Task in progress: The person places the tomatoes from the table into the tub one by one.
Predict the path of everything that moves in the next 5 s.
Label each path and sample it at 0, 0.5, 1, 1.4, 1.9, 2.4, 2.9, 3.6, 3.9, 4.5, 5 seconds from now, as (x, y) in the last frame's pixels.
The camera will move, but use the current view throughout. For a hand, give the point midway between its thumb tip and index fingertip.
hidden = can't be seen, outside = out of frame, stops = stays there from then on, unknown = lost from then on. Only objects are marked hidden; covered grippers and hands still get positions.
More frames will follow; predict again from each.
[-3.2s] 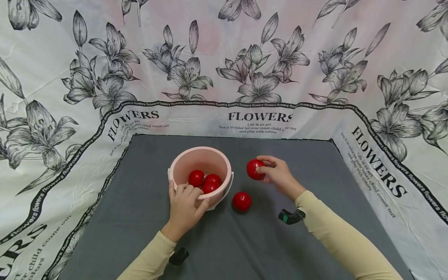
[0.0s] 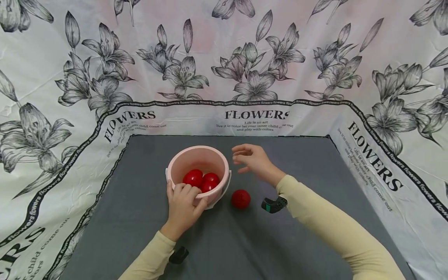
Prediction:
red tomato: (241, 199) (241, 199) (241, 199) (241, 199) (239, 199) (238, 199) (240, 195) (248, 174) (243, 158) (208, 158) (205, 165)
right hand: (237, 154) (266, 169) (266, 186) (254, 192) (242, 193) (239, 192) (242, 189) (250, 167) (245, 151) (210, 153) (206, 160)

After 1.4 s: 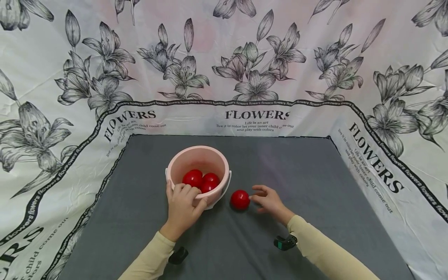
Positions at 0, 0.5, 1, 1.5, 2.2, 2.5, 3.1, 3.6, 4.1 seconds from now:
red tomato: (240, 200) (239, 200) (238, 199) (240, 196) (248, 174) (243, 158) (208, 159) (205, 165) (208, 172)
right hand: (254, 193) (242, 193) (239, 193) (242, 189) (250, 168) (245, 152) (210, 153) (206, 160) (212, 158)

